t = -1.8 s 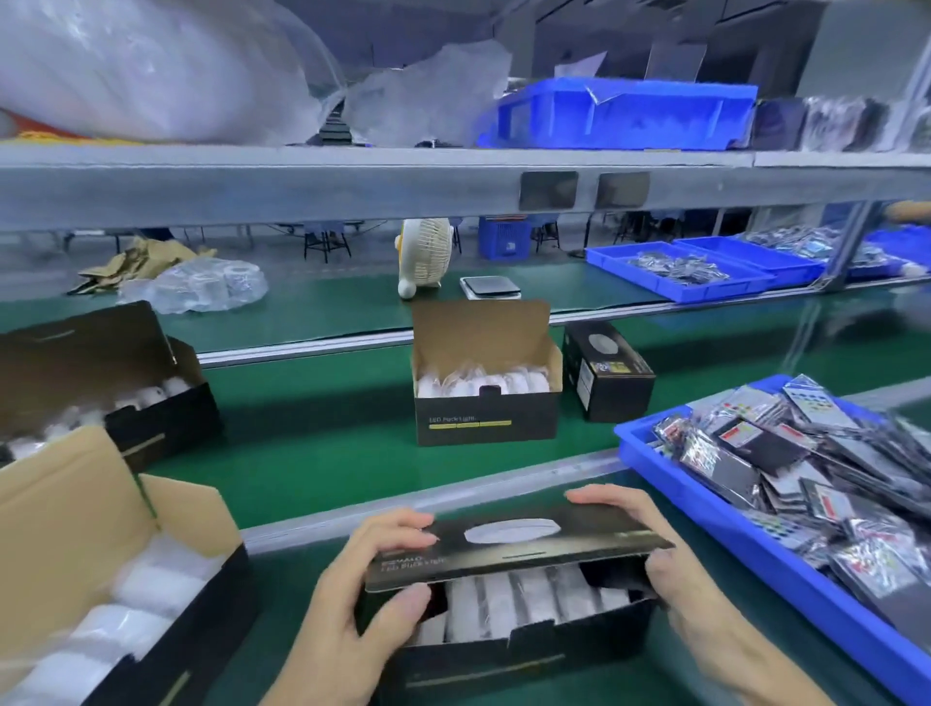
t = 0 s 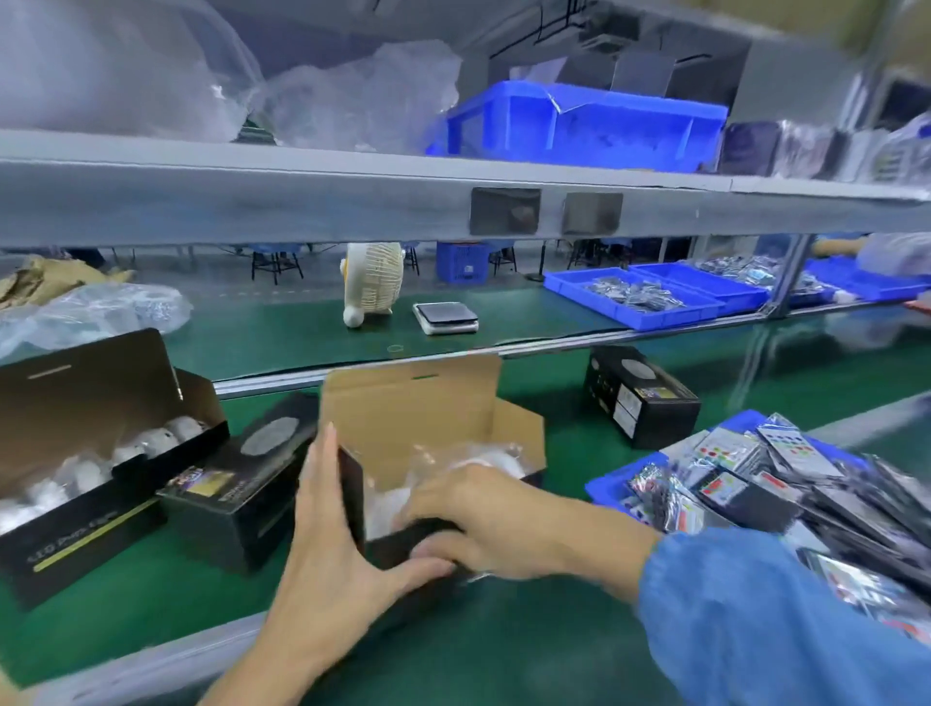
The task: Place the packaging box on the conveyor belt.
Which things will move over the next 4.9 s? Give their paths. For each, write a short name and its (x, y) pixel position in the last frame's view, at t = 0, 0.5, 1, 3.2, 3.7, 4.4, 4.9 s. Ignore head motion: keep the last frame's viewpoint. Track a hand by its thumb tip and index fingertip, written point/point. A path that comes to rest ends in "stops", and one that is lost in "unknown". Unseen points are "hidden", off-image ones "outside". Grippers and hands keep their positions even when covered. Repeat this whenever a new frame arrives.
black cardboard puck light box: (433, 480) (402, 699) outside hidden hidden outside outside
remote control in plastic sleeve: hidden hidden (701, 532) hidden outside stops
left hand: (438, 561)/(328, 425) outside/(260, 569) outside unknown
right hand: (421, 536)/(408, 519) (515, 621)/(488, 518) (708, 549)/(695, 500) unknown

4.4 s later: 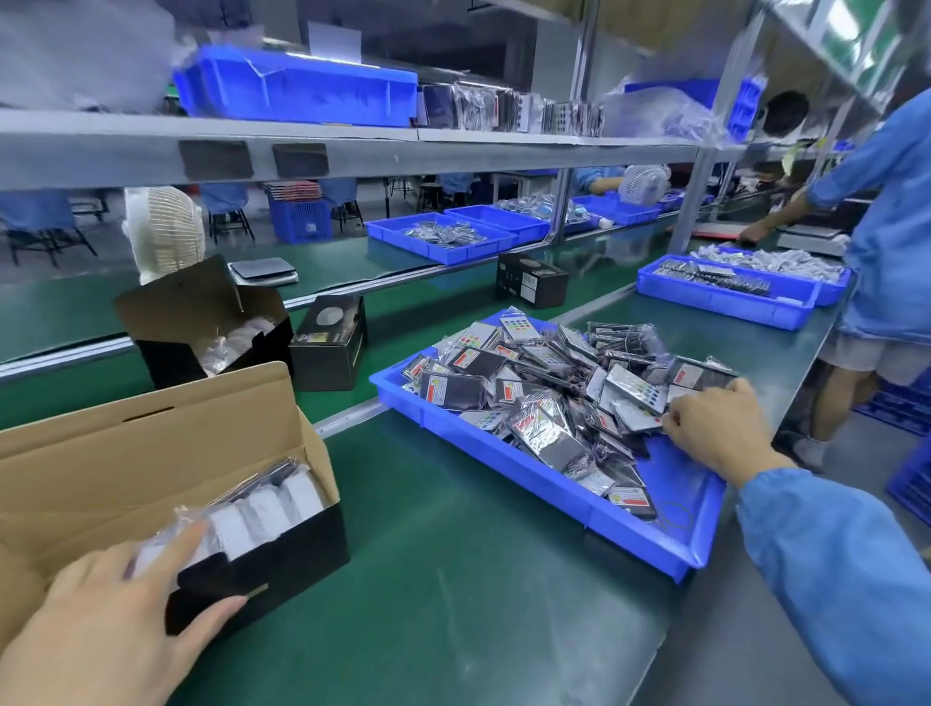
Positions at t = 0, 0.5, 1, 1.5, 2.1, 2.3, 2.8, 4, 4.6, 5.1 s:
black cardboard puck light box: (189, 524) (165, 526) (187, 529) (113, 546) (180, 536) (165, 550) (167, 546) (100, 603) (93, 609) (158, 509)
small bagged white accessory: hidden (704, 383) (397, 349) (102, 553) hidden hidden hidden hidden hidden hidden
left hand: (247, 567)/(203, 546) (248, 568)/(197, 556) (266, 664)/(218, 573) (193, 626)/(228, 630) (139, 533)/(121, 483) (145, 548)/(108, 492) (82, 498)/(99, 476) (114, 653)/(154, 595) (129, 662)/(166, 606) (189, 580)/(184, 530)
right hand: (678, 413)/(688, 421) (662, 435)/(658, 399) (353, 385)/(373, 376) (92, 557)/(64, 546) (314, 430)/(308, 373) (348, 432)/(316, 410) (315, 488)/(300, 444) (307, 568)/(293, 532) (233, 620)/(245, 608) (218, 510)/(238, 498)

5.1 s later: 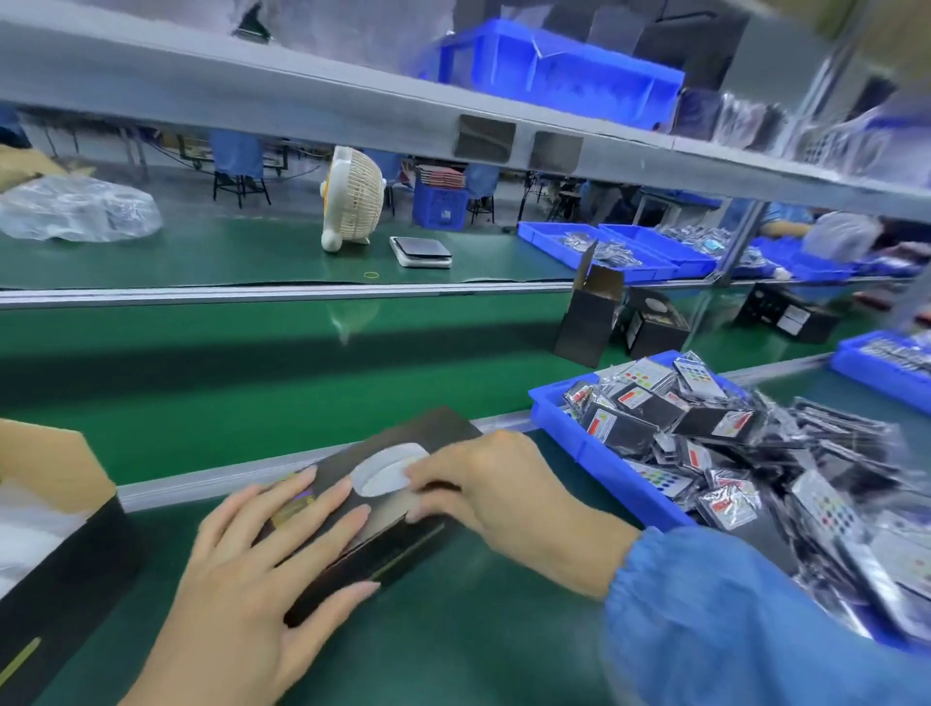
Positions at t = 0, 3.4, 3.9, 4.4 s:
black cardboard puck light box: (381, 502) (495, 331) stops
black cardboard puck light box: hidden (362, 520) (395, 493) (383, 496)
small bagged white accessory: hidden (720, 354) (260, 498) hidden
left hand: (370, 573)/(366, 513) outside/(300, 608) (349, 688)/(350, 616) (382, 458)/(407, 477)
right hand: (402, 504)/(414, 493) (754, 363)/(746, 330) (254, 530)/(271, 511) (392, 641)/(360, 588)

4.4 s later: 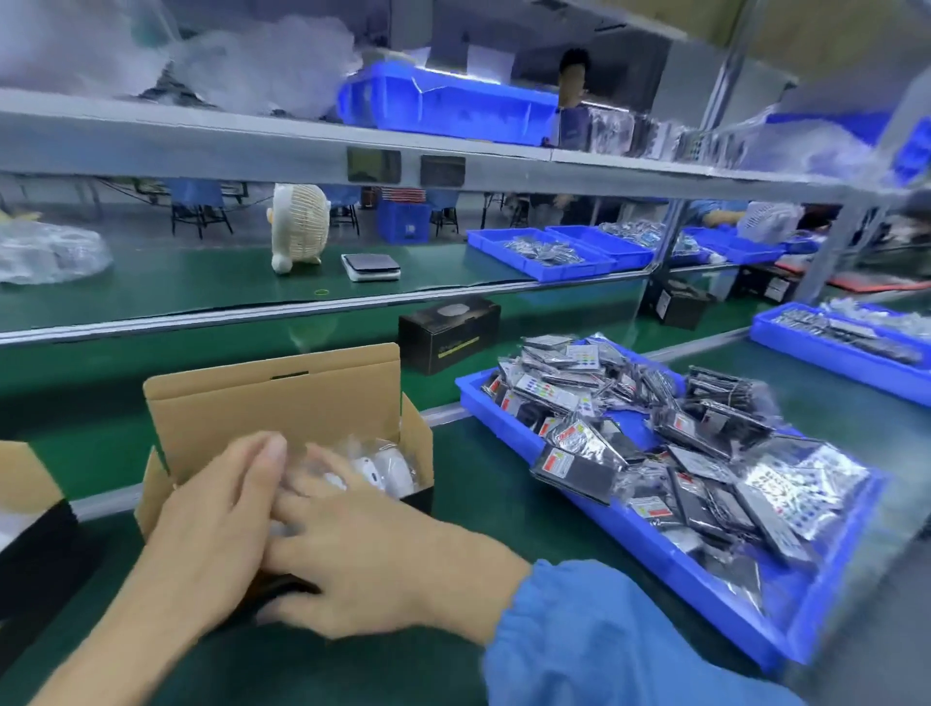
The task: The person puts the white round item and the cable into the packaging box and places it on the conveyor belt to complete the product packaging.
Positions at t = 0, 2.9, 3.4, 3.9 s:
black cardboard puck light box: (291, 466) (320, 481) (286, 514) (274, 506)
left hand: (281, 432)/(312, 449) (229, 576)/(237, 618) (198, 537)/(243, 529) (210, 541)/(250, 529)
right hand: (305, 582)/(279, 545) (387, 459)/(360, 485) (359, 513)/(355, 486) (286, 527)/(285, 528)

